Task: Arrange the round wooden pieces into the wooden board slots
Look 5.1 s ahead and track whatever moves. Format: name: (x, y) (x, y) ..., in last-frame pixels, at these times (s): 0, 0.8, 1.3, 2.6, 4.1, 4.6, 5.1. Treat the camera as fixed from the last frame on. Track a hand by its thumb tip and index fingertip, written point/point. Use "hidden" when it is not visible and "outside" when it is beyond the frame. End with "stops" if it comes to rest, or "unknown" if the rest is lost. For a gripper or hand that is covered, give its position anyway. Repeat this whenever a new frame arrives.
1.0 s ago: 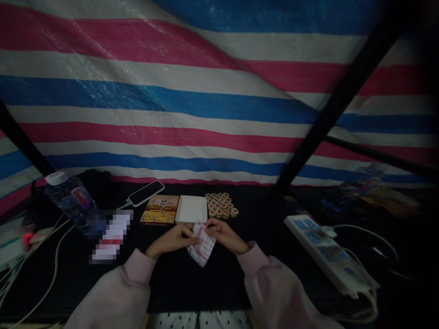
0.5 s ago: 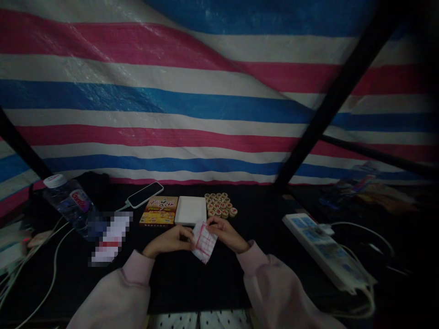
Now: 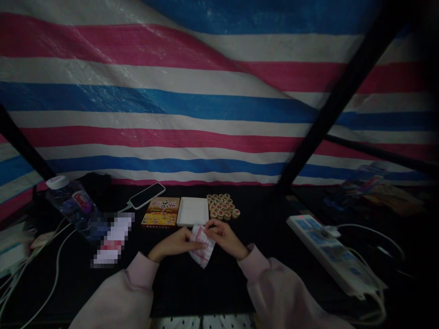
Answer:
folded white paper chessboard with red lines: (202, 246) (203, 235) (201, 235) (195, 230) (196, 230) (195, 212) (196, 214)
left hand: (204, 245)/(196, 255) (198, 229)/(197, 234) (195, 220)/(192, 229) (189, 213)/(184, 224) (193, 218)/(192, 225) (192, 203)/(188, 208) (193, 206)/(192, 206)
right hand: (205, 230)/(207, 230) (211, 229)/(213, 225) (211, 235)/(211, 230) (203, 233)/(203, 227) (201, 232)/(200, 225) (204, 211)/(207, 209) (197, 225)/(193, 219)

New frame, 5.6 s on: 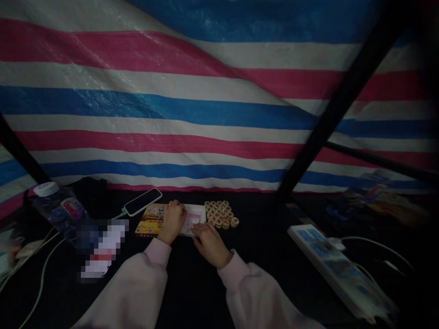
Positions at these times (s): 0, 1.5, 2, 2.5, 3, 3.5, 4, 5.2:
round wooden chess piece: (234, 221) (234, 221) (234, 221) (234, 221) (234, 221) (234, 216) (185, 212) (181, 210)
left hand: (185, 210)/(184, 212) (189, 228)/(188, 218) (190, 228)/(187, 218) (190, 228)/(188, 219) (196, 239)/(187, 219) (196, 237)/(186, 219) (195, 236)/(185, 219) (194, 239)/(189, 236)
right hand: (195, 238)/(189, 233) (195, 232)/(191, 233) (111, 258)/(106, 251) (173, 227)/(165, 221) (235, 227)/(234, 223) (231, 216)/(233, 212) (187, 219)/(184, 211) (182, 212)/(180, 203)

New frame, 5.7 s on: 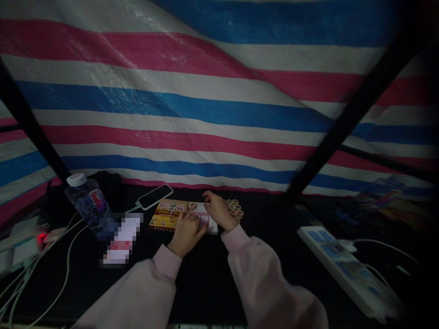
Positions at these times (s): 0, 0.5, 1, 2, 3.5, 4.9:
round wooden chess piece: hidden (237, 220) (237, 220) (199, 207) stops
left hand: (206, 224)/(202, 225) (190, 218)/(193, 217) (191, 219)/(192, 220) (191, 219)/(192, 219) (197, 225)/(200, 228) (207, 235)/(206, 229)
right hand: (207, 205)/(203, 196) (237, 222)/(235, 216) (237, 224)/(237, 221) (200, 212)/(199, 205) (203, 211)/(198, 210) (226, 213)/(228, 210)

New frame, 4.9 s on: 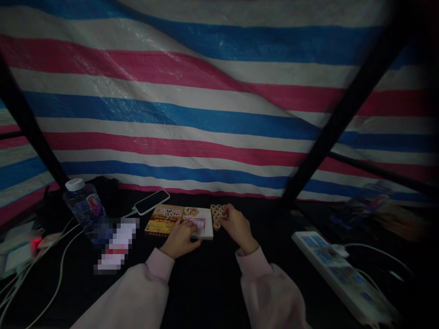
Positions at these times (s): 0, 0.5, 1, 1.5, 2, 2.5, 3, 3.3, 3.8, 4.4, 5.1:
round wooden chess piece: (224, 214) (201, 213) stops
round wooden chess piece: hidden hidden hidden hidden hidden (216, 223) (215, 223) (215, 221) (214, 210) (208, 213) (207, 212)
right hand: (220, 218)/(222, 214) (202, 216)/(203, 214) (201, 219)/(201, 220) (201, 218)/(199, 220) (219, 217)/(215, 215) (215, 227)/(216, 223) (216, 229)/(213, 223) (216, 228)/(214, 225) (212, 213)/(212, 206) (211, 215)/(207, 209) (209, 214)/(206, 211)

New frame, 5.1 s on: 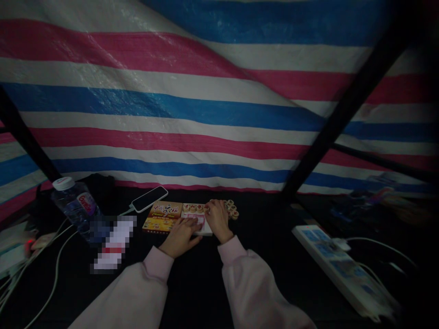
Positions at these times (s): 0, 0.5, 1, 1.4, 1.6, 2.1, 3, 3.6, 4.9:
round wooden chess piece: hidden (235, 210) (235, 212) (201, 211) (194, 213) (190, 214) (188, 214) stops
left hand: (201, 237)/(204, 226) (202, 237)/(204, 224) (201, 235)/(198, 223) (200, 235)/(198, 229) (200, 234)/(196, 234) (198, 236)/(195, 237) (199, 237)/(194, 239) (199, 237)/(195, 237) (200, 237)/(201, 233)
right hand: (209, 210)/(206, 208) (235, 215)/(233, 210) (238, 217)/(236, 214) (202, 214)/(201, 210) (195, 217)/(192, 212) (193, 218)/(190, 214) (193, 217)/(187, 213) (194, 216)/(186, 211) (216, 213)/(214, 208)

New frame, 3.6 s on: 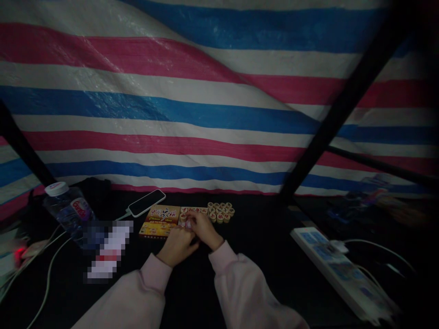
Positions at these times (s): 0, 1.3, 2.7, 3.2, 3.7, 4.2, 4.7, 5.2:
round wooden chess piece: hidden (214, 211) (191, 217) stops
round wooden chess piece: hidden hidden hidden hidden (221, 213) (202, 213) (198, 216) (197, 216)
right hand: (192, 220)/(184, 215) (214, 217)/(212, 212) (196, 220)/(192, 217) (219, 218)/(221, 208) (219, 217)/(219, 211) (201, 217)/(200, 207) (201, 221)/(196, 212) (203, 222)/(195, 214)

